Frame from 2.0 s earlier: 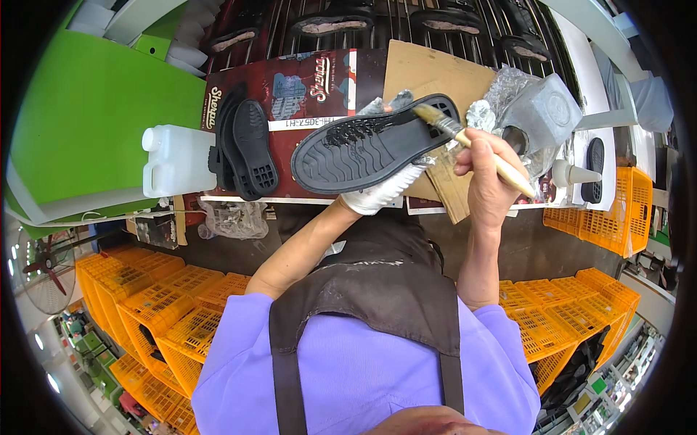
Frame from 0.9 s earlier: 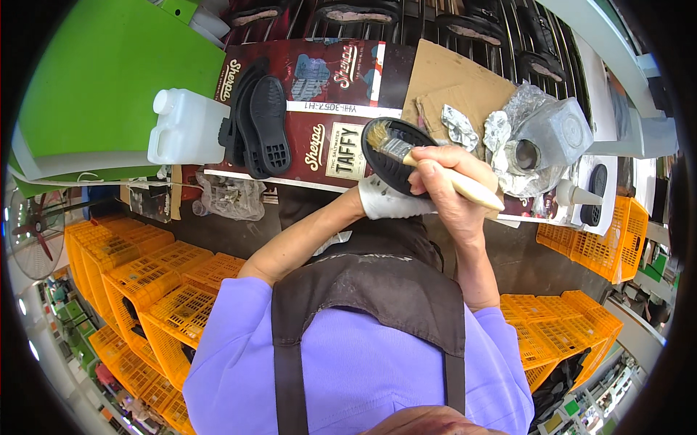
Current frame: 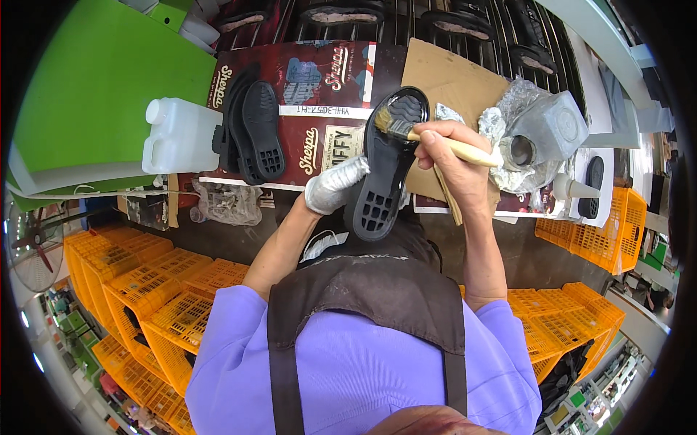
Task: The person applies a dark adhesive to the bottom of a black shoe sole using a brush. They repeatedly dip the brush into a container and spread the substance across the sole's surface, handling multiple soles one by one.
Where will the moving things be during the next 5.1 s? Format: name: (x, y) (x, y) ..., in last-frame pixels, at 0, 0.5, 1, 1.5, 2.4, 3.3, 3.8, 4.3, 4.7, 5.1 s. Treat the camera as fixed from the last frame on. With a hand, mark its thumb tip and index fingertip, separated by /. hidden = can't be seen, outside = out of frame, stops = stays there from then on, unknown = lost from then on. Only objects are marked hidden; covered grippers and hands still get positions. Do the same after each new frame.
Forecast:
wooden-handled brush: (436, 139) (408, 164) (396, 183) (393, 193) (404, 184) (430, 170) (370, 194) (386, 152) (428, 140) (376, 204)
black shoe sole: (387, 163) (372, 141) (358, 138) (372, 162) (382, 195) (341, 144) (368, 150) (381, 183) (366, 156) (346, 143)
left hand: (359, 161)/(395, 163) (338, 135)/(371, 133) (329, 125)/(368, 120) (355, 137)/(387, 140) (372, 181)/(391, 179) (395, 159)/(391, 136) (402, 193)/(401, 181) (395, 225)/(407, 194) (359, 161)/(383, 156) (309, 132)/(355, 125)
right hand: (425, 135)/(417, 130) (396, 163)/(391, 153) (382, 180)/(378, 174) (384, 197)/(376, 186) (413, 203)/(396, 192) (423, 167)/(423, 153) (354, 191)/(351, 181) (372, 163)/(367, 157) (423, 146)/(414, 143) (377, 211)/(362, 201)

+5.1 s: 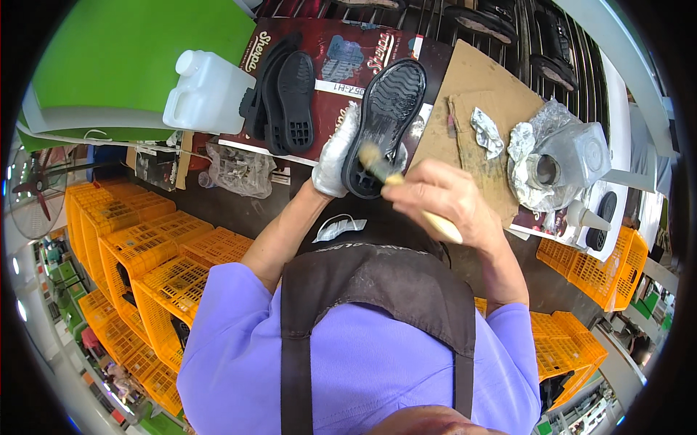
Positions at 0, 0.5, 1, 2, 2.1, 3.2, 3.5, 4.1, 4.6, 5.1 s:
wooden-handled brush: (408, 194) (441, 147) (454, 126) (452, 110) (448, 118) (423, 192) (433, 169) (454, 141) (450, 133) (438, 146)
black shoe sole: (383, 127) (391, 146) (393, 150) (385, 139) (383, 138) (371, 117) (379, 121) (385, 130) (397, 135) (385, 133)
left hand: (347, 109)/(395, 112) (353, 117)/(403, 131) (375, 134)/(409, 149) (360, 120)/(400, 126) (360, 118)/(400, 123) (355, 118)/(383, 125) (360, 118)/(390, 128) (365, 124)/(397, 133) (387, 148)/(403, 135) (360, 126)/(396, 131)
right hand: (407, 201)/(396, 187) (434, 160)/(426, 144) (444, 128)/(444, 117) (438, 117)/(434, 112) (434, 121)/(432, 111) (405, 186)/(405, 181) (420, 172)/(415, 161) (447, 146)/(439, 137) (432, 124)/(430, 127) (423, 149)/(421, 141)

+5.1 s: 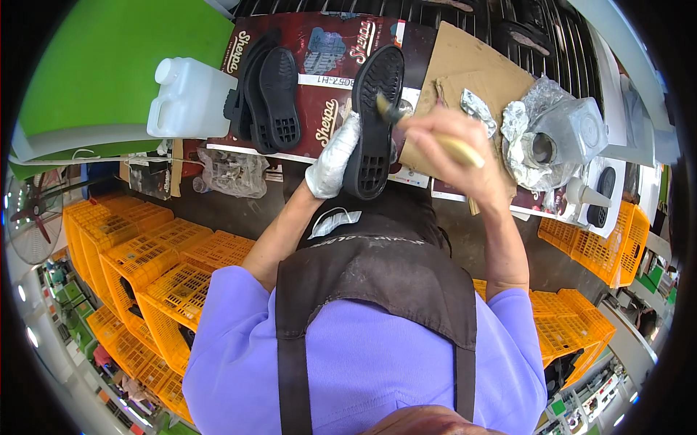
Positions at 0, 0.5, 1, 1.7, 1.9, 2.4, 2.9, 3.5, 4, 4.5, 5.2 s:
wooden-handled brush: (429, 132) (449, 158) (560, 174) (547, 203) (546, 180) (516, 157) (563, 184) (559, 163) (559, 180) (553, 184) (559, 173)
black shoe sole: (374, 122) (375, 115) (429, 132) hidden hidden hidden hidden hidden hidden hidden hidden
black shoe sole: (279, 98) (279, 98) (279, 98) (279, 98) (279, 98) (279, 98) (292, 80) (306, 74) (392, 95) (418, 101) (392, 87)
left hand: (347, 117)/(385, 119) (346, 101)/(381, 97) (380, 123)/(430, 136) (546, 36)/(542, 51) (434, 101)/(442, 97) (297, 121)/(259, 100) (305, 112)/(285, 101) (295, 94)/(310, 78) (340, 94)/(396, 98) (373, 103)/(419, 108) (437, 120)/(423, 68)
right hand: (413, 135)/(410, 127) (441, 162)/(432, 155) (573, 184)/(566, 173) (551, 200)/(547, 191) (549, 185)/(545, 171) (521, 161)/(516, 148) (562, 178)/(561, 176) (555, 151)/(552, 157) (558, 168)/(553, 172) (548, 182)/(551, 174) (570, 177)/(565, 167)

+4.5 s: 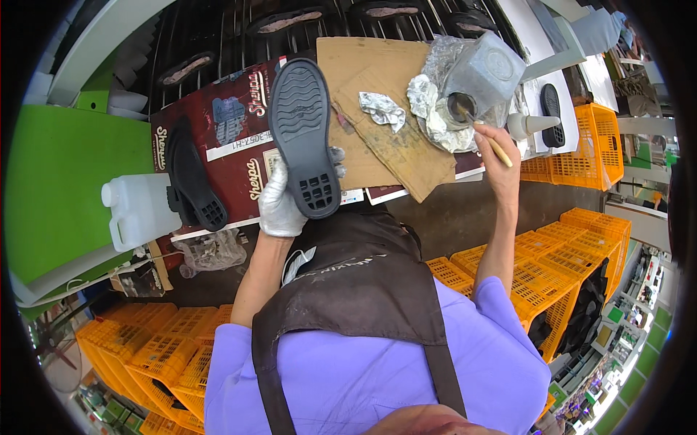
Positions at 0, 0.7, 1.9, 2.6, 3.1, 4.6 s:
wooden-handled brush: (485, 136) (477, 127) (381, 143) (337, 186) (315, 198) (338, 159)
black shoe sole: (304, 137) (273, 139) (291, 162) (298, 160) (319, 161) (305, 180)
left hand: (271, 156)/(317, 138) (330, 143)/(298, 103) (344, 160)/(325, 127) (335, 161)/(320, 124) (354, 194)/(355, 178) (278, 179)/(317, 170)
right hand: (479, 137)/(478, 128) (489, 124)/(481, 117) (381, 141)/(373, 131) (324, 185)/(325, 172) (301, 201)/(297, 188) (328, 167)/(323, 159)

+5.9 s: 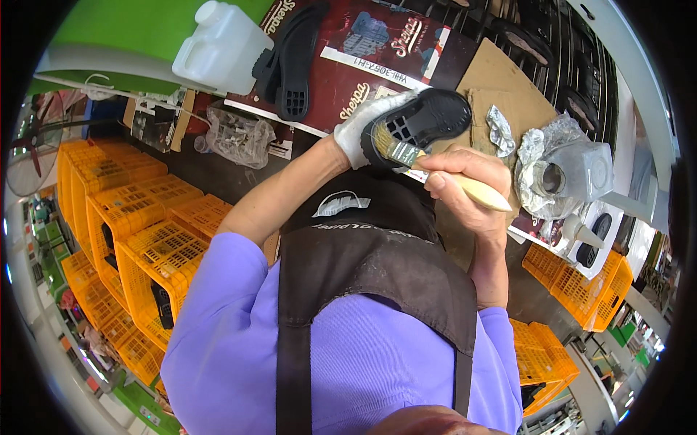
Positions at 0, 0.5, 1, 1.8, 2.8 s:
wooden-handled brush: (439, 170) (435, 161) (450, 167) (476, 159) (502, 152)
black shoe sole: (415, 126) (407, 157) (405, 159) (398, 113) (404, 120)
left hand: (403, 93)/(434, 105) (414, 147)/(420, 160) (410, 136)/(418, 155) (442, 147)/(446, 130) (445, 150)/(451, 133)
right hand: (431, 178)/(425, 163) (434, 178)/(422, 164) (455, 184)/(441, 175) (462, 160)/(469, 151) (509, 144)/(498, 133)

